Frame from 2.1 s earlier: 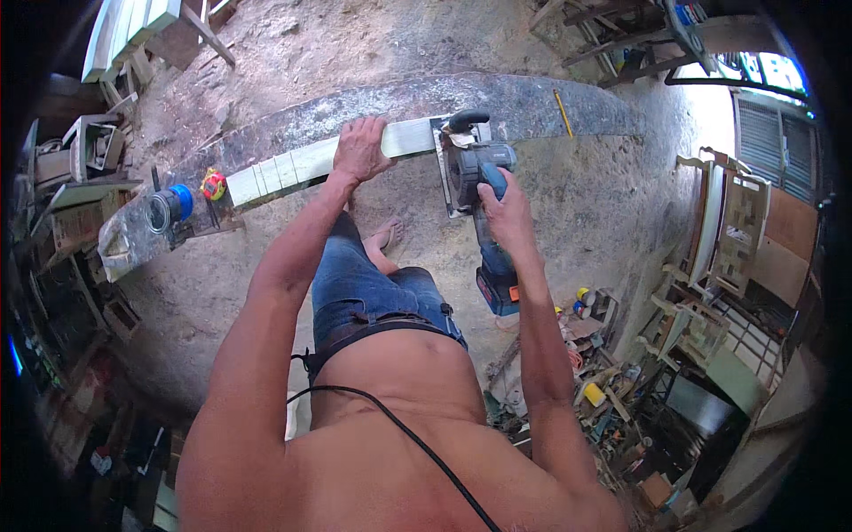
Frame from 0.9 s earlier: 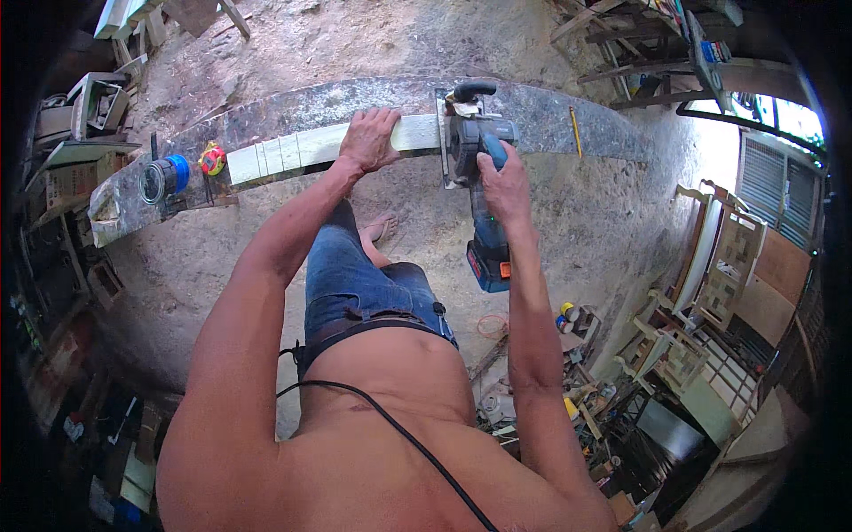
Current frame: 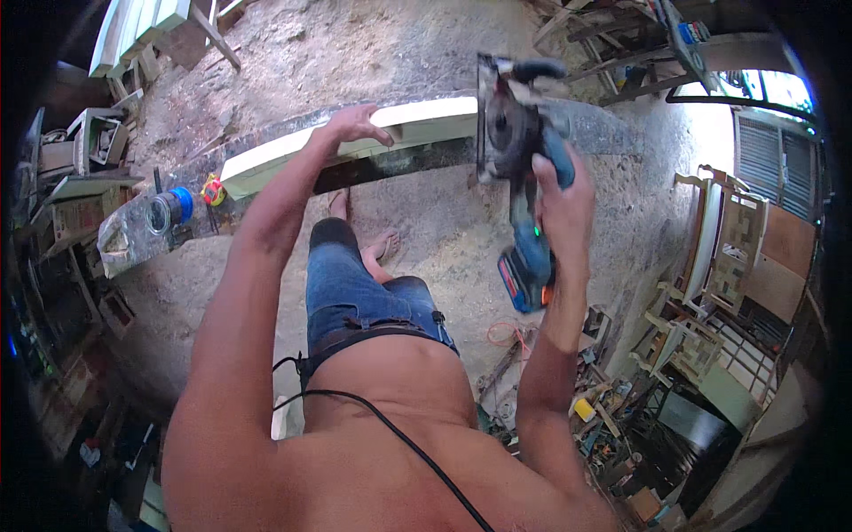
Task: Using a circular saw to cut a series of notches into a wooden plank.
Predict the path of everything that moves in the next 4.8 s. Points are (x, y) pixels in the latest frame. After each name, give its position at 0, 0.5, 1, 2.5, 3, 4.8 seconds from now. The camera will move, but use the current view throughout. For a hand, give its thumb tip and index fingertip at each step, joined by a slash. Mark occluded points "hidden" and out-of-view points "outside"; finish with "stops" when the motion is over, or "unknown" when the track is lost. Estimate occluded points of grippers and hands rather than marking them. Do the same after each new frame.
blue cordless circular saw: (522, 153) (501, 215) (468, 187) (511, 181) (497, 340) (465, 280)
pale wooden plank with marked lines: (349, 136) (346, 136) (330, 161) (340, 139) (332, 118) (342, 151)
left hand: (385, 141)/(378, 115) (377, 150)/(367, 120) (381, 161)/(375, 130) (377, 146)/(367, 113) (361, 130)/(353, 109) (290, 193)/(289, 160)
right hand: (539, 158)/(553, 147) (510, 222)/(521, 210) (469, 184)/(484, 169) (520, 201)/(535, 181) (495, 351)/(502, 348) (466, 310)/(476, 294)

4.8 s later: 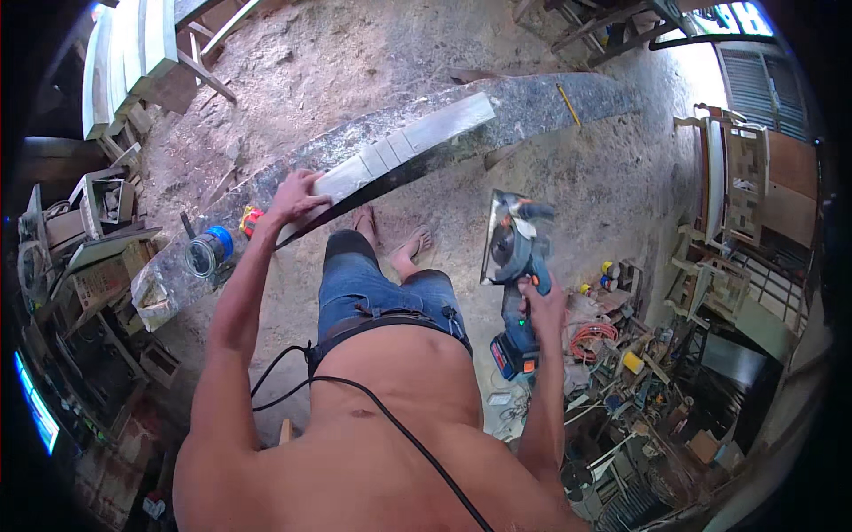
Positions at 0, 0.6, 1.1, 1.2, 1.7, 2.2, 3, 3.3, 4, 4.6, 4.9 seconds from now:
blue cordless circular saw: (518, 259) (475, 169) (472, 168) (470, 166) (460, 147) (450, 129) (565, 230) (544, 247) (537, 258) (521, 250) (491, 240)
pale wooden plank with marked lines: (379, 158) (372, 157) (369, 158) (369, 158) (371, 158) (371, 162) (371, 140) (358, 142) (385, 171) (387, 174) (373, 160)
left hand: (337, 205)/(327, 175) (362, 179)/(348, 153) (369, 175)/(354, 149) (370, 176)/(355, 150) (376, 176)/(357, 152) (373, 180)/(358, 155) (376, 154)/(366, 139) (364, 158)/(349, 141) (368, 214)/(352, 179) (366, 212)/(352, 179) (349, 202)/(333, 161)
right hand: (524, 286)/(530, 271) (473, 175)/(487, 152) (475, 170)/(482, 153) (471, 166)/(481, 148) (460, 145)/(470, 130) (446, 120)/(455, 110) (574, 239)/(576, 233) (556, 254)/(556, 245) (545, 262)/(553, 245) (531, 261)/(536, 248) (497, 249)/(505, 228)

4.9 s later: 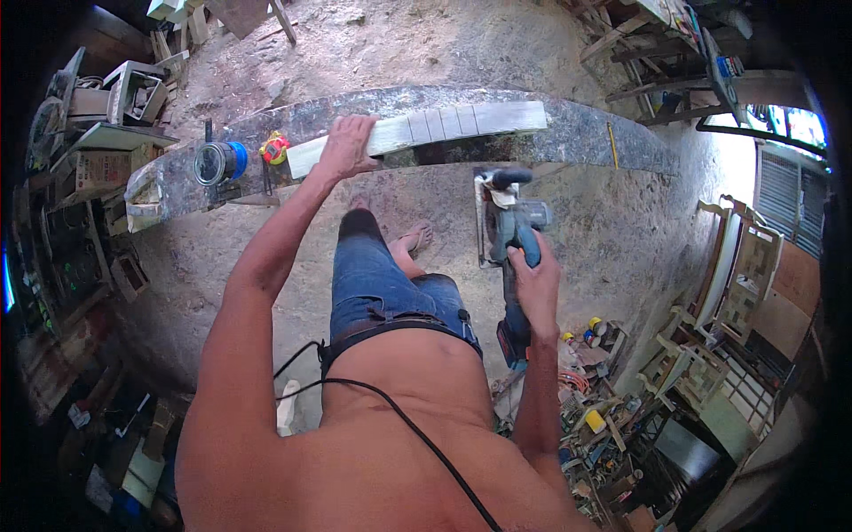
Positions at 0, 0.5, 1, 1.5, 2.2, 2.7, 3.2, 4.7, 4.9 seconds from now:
blue cordless circular saw: (511, 239) (435, 183) (428, 166) (421, 141) (495, 131) (521, 333) (481, 364) (506, 345) (491, 353)
pale wooden plank with marked lines: (415, 129) (411, 133) (404, 135) (401, 136) (415, 136) (418, 146) (421, 130) (434, 133) (423, 129)
left hand: (377, 162)/(376, 117) (345, 161)/(342, 136) (344, 167)/(343, 137) (346, 167)/(343, 136) (347, 171)/(346, 138) (344, 180)/(349, 152) (360, 163)/(358, 125) (457, 191)/(452, 168) (396, 135)/(428, 98)
right hand: (515, 250)/(528, 233) (439, 190)/(454, 176) (427, 172)/(446, 162) (422, 140)/(441, 129) (506, 164)/(533, 149) (526, 343)/(535, 338) (476, 378)/(476, 380) (506, 354)/(511, 353) (487, 366)/(490, 366)

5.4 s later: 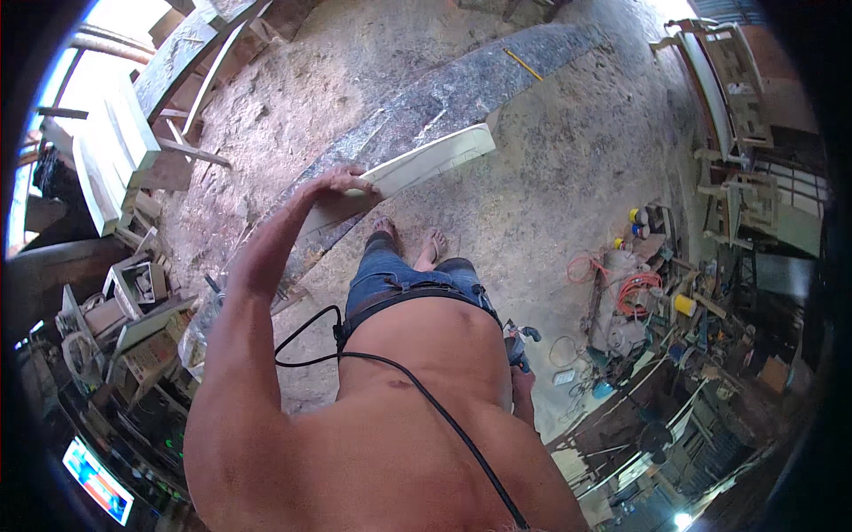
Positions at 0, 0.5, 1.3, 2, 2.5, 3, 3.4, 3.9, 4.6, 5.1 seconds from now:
blue cordless circular saw: (516, 348) (505, 350) (553, 288) (570, 294) (571, 282) (574, 246) (588, 203) (603, 120) outside outside
pale wooden plank with marked lines: (389, 180) (385, 172) (377, 161) (375, 165) (368, 174) (354, 175) (358, 177) (357, 199) stops
left hand: (371, 193)/(370, 183) (367, 188)/(370, 178) (365, 184)/(357, 178) (365, 190)/(357, 185) (369, 198)/(344, 174) (355, 204)/(330, 182) (366, 226)/(347, 201) (375, 224)/(356, 215) (429, 231)/(426, 239) (535, 236)/(538, 242)
right hand: (512, 366)/(514, 366) (499, 369)/(500, 367) (555, 296)/(557, 298) (564, 306)/(568, 305) (568, 297)/(571, 293) (573, 254)/(580, 243) (587, 219)/(591, 212) (599, 141)/(601, 131) outside outside

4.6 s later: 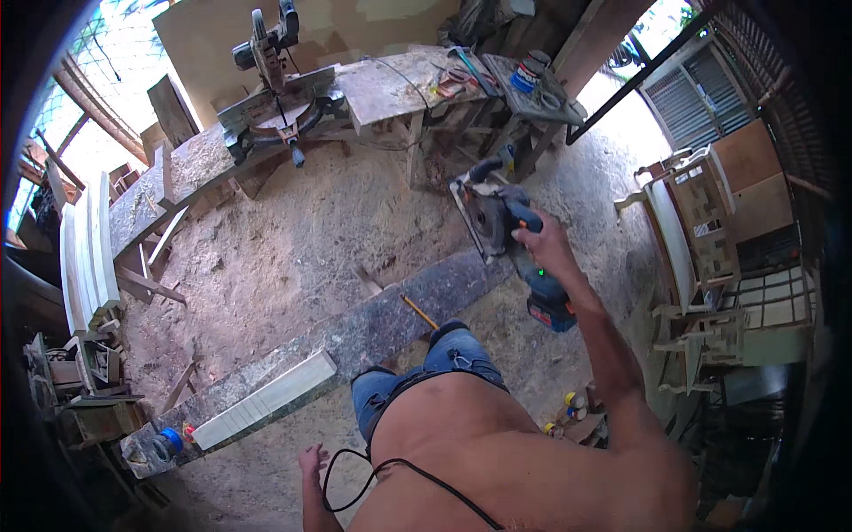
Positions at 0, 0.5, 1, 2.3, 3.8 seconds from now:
blue cordless circular saw: (506, 229) (447, 62) (408, 57) (418, 68) hidden
left hand: (320, 441)/(320, 444) (412, 464)/(416, 467) (484, 448)/(489, 451) (453, 434)/(460, 436) (271, 531)/outside
right hand: (515, 234)/(522, 219) (441, 61)/(446, 56) (401, 56)/(403, 54) (465, 258)/(455, 242) (183, 474)/(153, 458)

